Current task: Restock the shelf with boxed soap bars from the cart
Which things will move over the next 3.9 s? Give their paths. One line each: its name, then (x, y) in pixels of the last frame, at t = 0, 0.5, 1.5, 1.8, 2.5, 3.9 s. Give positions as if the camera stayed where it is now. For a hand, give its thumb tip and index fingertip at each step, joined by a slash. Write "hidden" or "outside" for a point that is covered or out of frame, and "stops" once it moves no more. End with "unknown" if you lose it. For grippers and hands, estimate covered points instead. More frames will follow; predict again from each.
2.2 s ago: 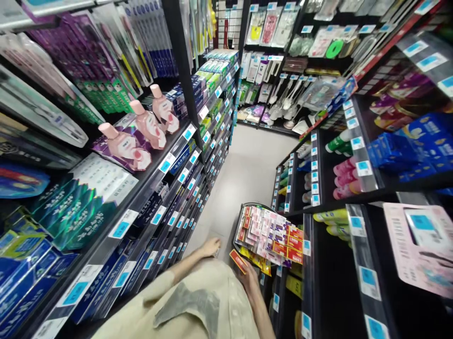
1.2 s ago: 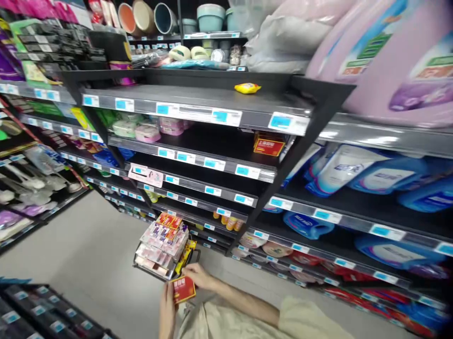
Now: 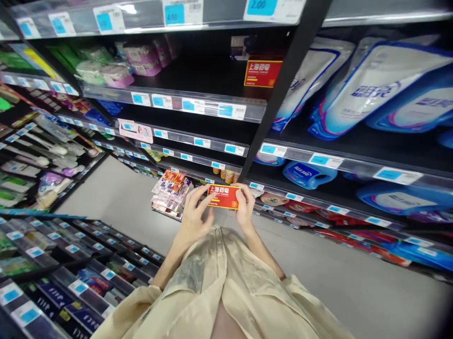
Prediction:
red boxed soap bar: (224, 196) (201, 211) (204, 216) (213, 212) (211, 201) (250, 73)
left hand: (212, 207)/(217, 193) (211, 222)/(194, 204) (218, 224)/(204, 202) (218, 222)/(201, 199) (206, 200)/(205, 191) (251, 76)/(255, 64)
right hand: (236, 189)/(230, 188) (213, 210)/(214, 196) (213, 217)/(207, 195) (217, 204)/(206, 201) (221, 206)/(218, 194) (227, 210)/(221, 208)

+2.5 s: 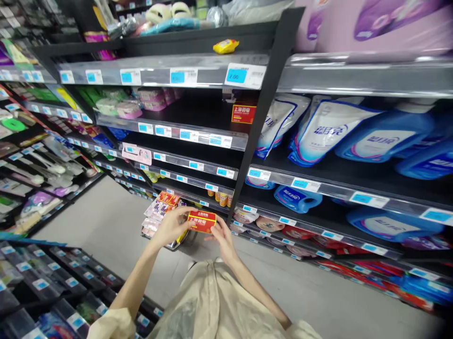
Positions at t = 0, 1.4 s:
red boxed soap bar: (202, 221) (236, 113)
left hand: (197, 220)/(197, 211) (237, 116)/(239, 108)
right hand: (211, 226)/(210, 214) (218, 232)/(212, 231)

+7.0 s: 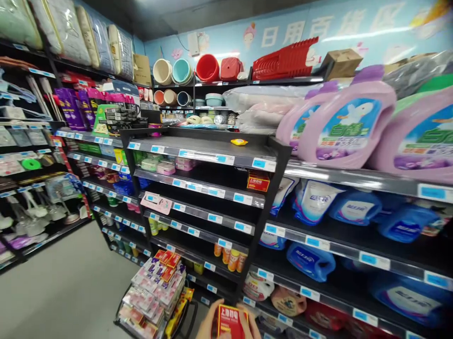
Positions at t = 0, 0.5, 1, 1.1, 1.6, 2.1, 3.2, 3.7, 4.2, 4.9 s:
red boxed soap bar: hidden (210, 310) (216, 299) (213, 299) (222, 304) (235, 322) outside outside (255, 250) (258, 186)

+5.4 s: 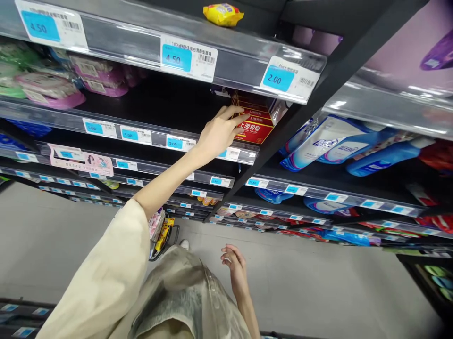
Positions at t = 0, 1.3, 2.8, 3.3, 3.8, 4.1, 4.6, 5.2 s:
red boxed soap bar: hidden hidden (132, 209) (132, 256) (146, 233) (164, 239) (155, 241) (157, 243)
left hand: (239, 128)/(250, 118) (163, 270)/(164, 263) (141, 215)/(135, 209) (132, 263)/(131, 253) (138, 242)/(148, 224) (153, 250)/(158, 224) (142, 252)/(147, 226) (149, 253)/(154, 230)
right hand: (228, 249)/(226, 247) (217, 286)/(218, 282) (173, 290)/(175, 300) (170, 257)/(174, 259) (151, 233)/(157, 228) (171, 242)/(171, 241) (165, 240)/(166, 240) (166, 244)/(168, 239)

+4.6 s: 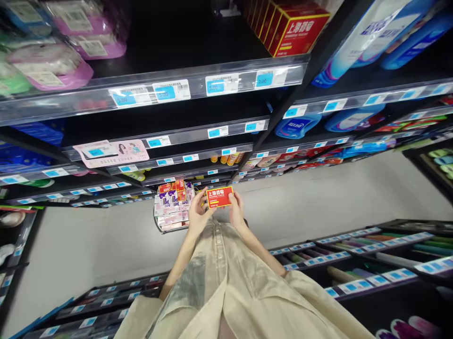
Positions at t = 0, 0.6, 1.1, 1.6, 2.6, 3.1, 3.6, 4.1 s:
red boxed soap bar: (219, 197) (221, 199) (199, 207) (200, 208) (217, 207) (223, 203) (211, 205) (243, 204)
left hand: (215, 207)/(206, 189) (217, 209)/(212, 191) (212, 215)/(205, 197) (212, 218)/(206, 198) (210, 214)/(210, 197) (216, 213)/(212, 197) (206, 210)/(201, 201) (237, 205)/(231, 198)
right hand: (229, 192)/(226, 194) (232, 194)/(227, 193) (216, 200)/(216, 200) (214, 204)/(213, 205) (229, 198)/(211, 202) (231, 196)/(213, 201) (220, 196)/(211, 201) (254, 198)/(240, 202)

